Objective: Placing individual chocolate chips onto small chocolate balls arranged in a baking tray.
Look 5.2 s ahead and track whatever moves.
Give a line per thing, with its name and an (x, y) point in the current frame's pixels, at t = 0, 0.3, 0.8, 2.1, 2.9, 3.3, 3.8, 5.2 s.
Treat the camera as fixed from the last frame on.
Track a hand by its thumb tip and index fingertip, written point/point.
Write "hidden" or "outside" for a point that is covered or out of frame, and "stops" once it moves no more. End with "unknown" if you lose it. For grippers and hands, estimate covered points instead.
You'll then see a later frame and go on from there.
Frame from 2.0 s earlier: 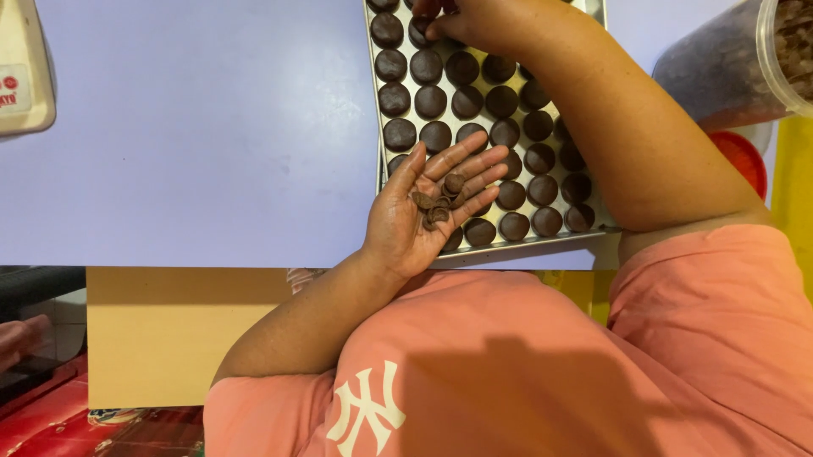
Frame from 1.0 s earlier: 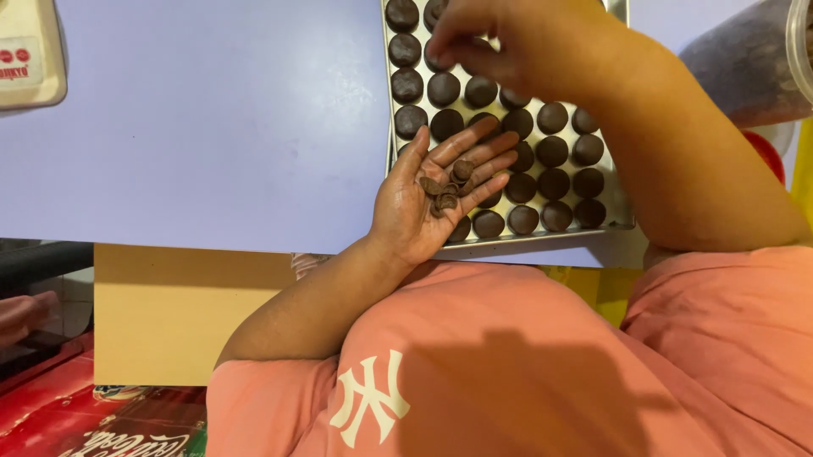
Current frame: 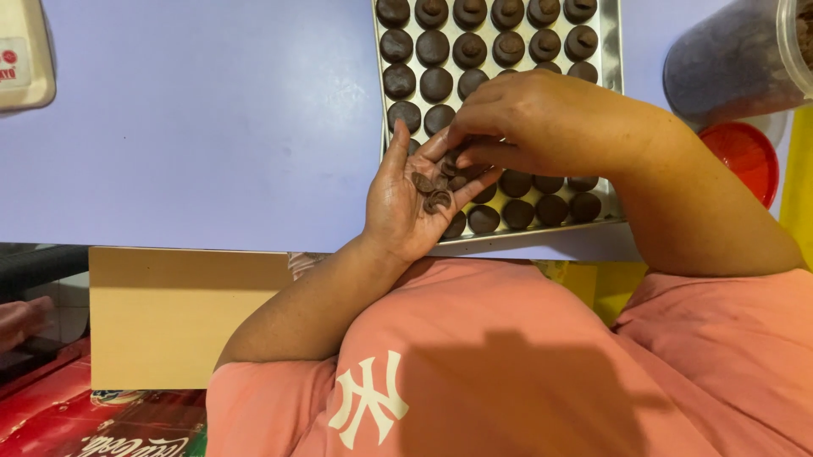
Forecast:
chocolate chip: (455, 156) (477, 107) (436, 47) hidden (432, 46) stops
right hand: (466, 160)/(451, 150) (468, 104)/(453, 103) (443, 54)/(427, 41) (441, 38)/(435, 43) (463, 167)/(431, 158) (483, 144)/(437, 151) (481, 146)/(440, 145) (466, 127)/(455, 131)

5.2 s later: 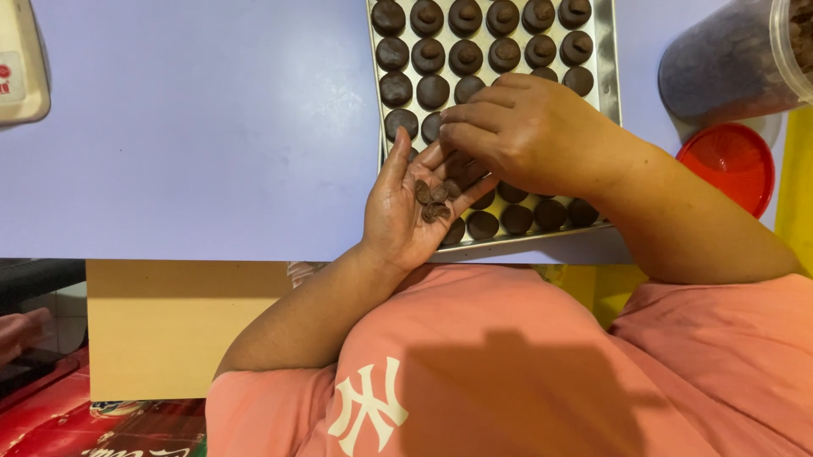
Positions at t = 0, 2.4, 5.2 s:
right hand: (464, 132)/(453, 136) (438, 40)/(428, 44) unknown

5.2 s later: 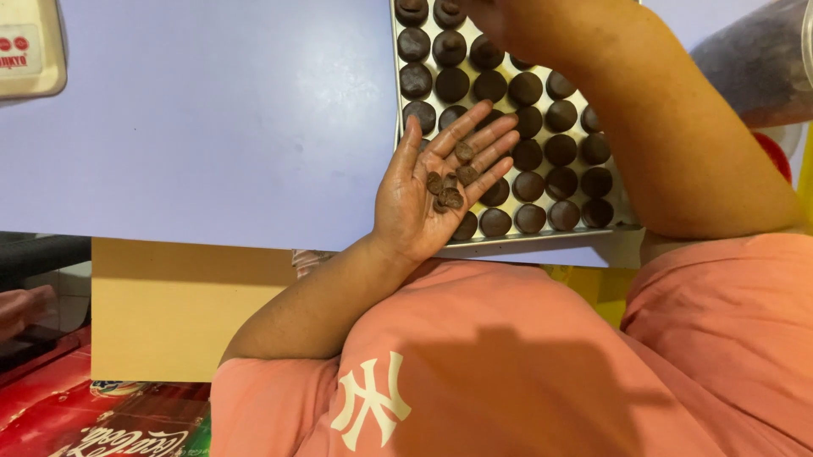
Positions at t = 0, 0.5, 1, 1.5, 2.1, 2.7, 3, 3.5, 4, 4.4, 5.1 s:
handful of chocolate chips: (450, 183) (445, 193) (447, 194) (449, 189) (451, 194) (450, 195) (450, 196) (492, 164) (507, 135) (504, 133) (494, 131)
chocolate chip: hidden hidden (487, 131) (489, 123) (418, 43) stops
chocolate chip: hidden hidden (468, 136) (470, 129) (474, 134) (473, 133) (473, 135) (535, 100) (557, 66) hidden hidden
left hand: (414, 115)/(490, 107) (411, 117)/(484, 104) (413, 118)/(487, 107) (414, 113)/(489, 107) (419, 114)/(497, 109) (418, 114)/(496, 108) (419, 116)/(496, 112) (486, 61)/(565, 74) (513, 23)/(589, 41) (505, 31)/(548, 68) (498, 31)/(568, 49)

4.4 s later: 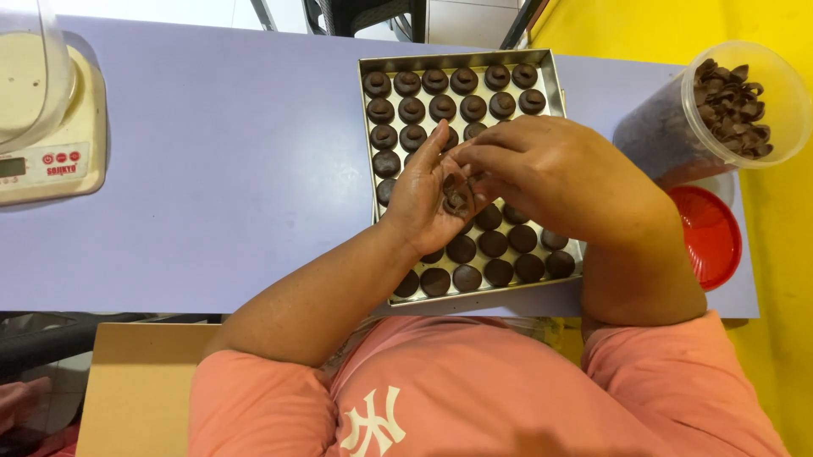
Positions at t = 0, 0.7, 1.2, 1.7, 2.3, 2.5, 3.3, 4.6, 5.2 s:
handful of chocolate chips: (456, 196) (450, 196) (451, 192) (451, 192) (450, 191) (449, 188) (454, 178) (455, 179) (457, 190)
left hand: (444, 121)/(482, 144) (441, 122)/(499, 130) (443, 124)/(491, 145) (442, 124)/(496, 137) (436, 118)/(497, 129) (433, 116)/(498, 126) (424, 107)/(498, 116) (430, 110)/(499, 118) (440, 119)/(501, 132)
right hand: (479, 180)/(460, 155) (473, 174)/(470, 186) (482, 173)/(465, 173) (483, 175)/(456, 176) (466, 175)/(464, 176) (470, 180)/(468, 180) (525, 119)/(501, 104) unknown

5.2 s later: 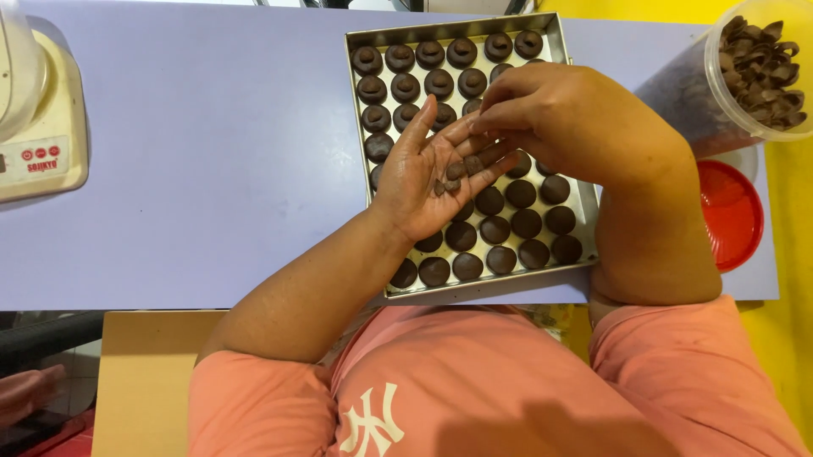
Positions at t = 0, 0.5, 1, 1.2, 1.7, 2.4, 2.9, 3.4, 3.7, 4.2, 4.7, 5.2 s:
chocolate chip: (484, 127) (536, 105) (577, 88) (560, 125) (554, 133) (553, 131) (550, 101) stops
chocolate chip: hidden hidden hidden hidden hidden hidden hidden (488, 156) (531, 133) (518, 134) (518, 135) hidden
left hand: (434, 97)/(501, 109) (431, 98)/(507, 106) (429, 101)/(492, 103) (431, 99)/(495, 101) (432, 100)/(495, 102) (433, 100)/(496, 102) (443, 103)/(507, 110) (437, 103)/(501, 109) (410, 96)/(476, 86) (413, 95)/(483, 88) (416, 95)/(485, 92) (420, 100)/(487, 100)
right hand: (520, 133)/(474, 128) (529, 78)/(519, 66) (587, 93)/(575, 81) (577, 127)/(563, 120) (569, 136)/(551, 130) (573, 127)/(556, 129) (500, 156)/(471, 155) (494, 159)/(491, 139) (532, 135)/(531, 124) (530, 137)/(520, 135) (531, 135)/(522, 132) (515, 122)/(513, 110)

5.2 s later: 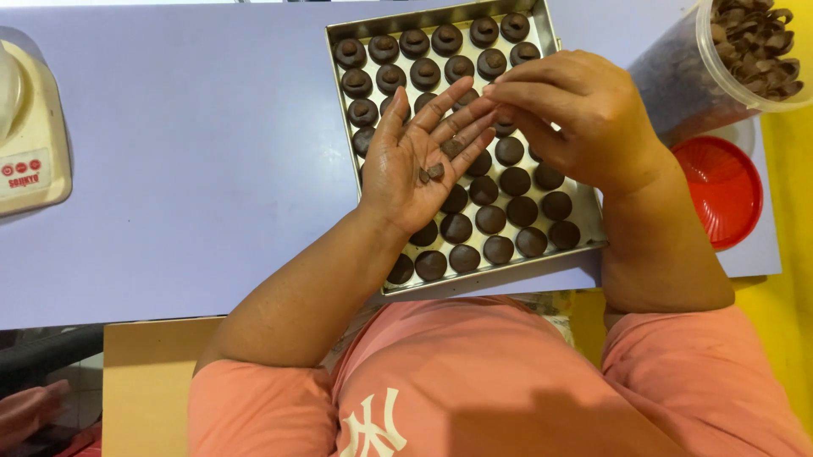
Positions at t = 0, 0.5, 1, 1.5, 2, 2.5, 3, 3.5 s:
handful of chocolate chips: (437, 166) (436, 172) (440, 172) (416, 153) (419, 154) (421, 155) (429, 157) (434, 164)
chocolate chip: hidden (438, 166) (456, 134) (470, 108) (470, 130) (474, 129) hidden hidden
left hand: (400, 86)/(470, 83) (423, 90)/(489, 94) (425, 94)/(477, 102) (370, 87)/(427, 70) (375, 87)/(432, 73) (377, 87)/(435, 73) (385, 86)/(447, 71) (393, 83)/(460, 70)
right hand: (498, 103)/(495, 90) (464, 158)/(443, 166) (467, 134)/(454, 120) (480, 108)/(470, 98) (476, 127)/(469, 124) (475, 120)/(481, 121) (491, 80)/(482, 76) (453, 140)/(452, 127)

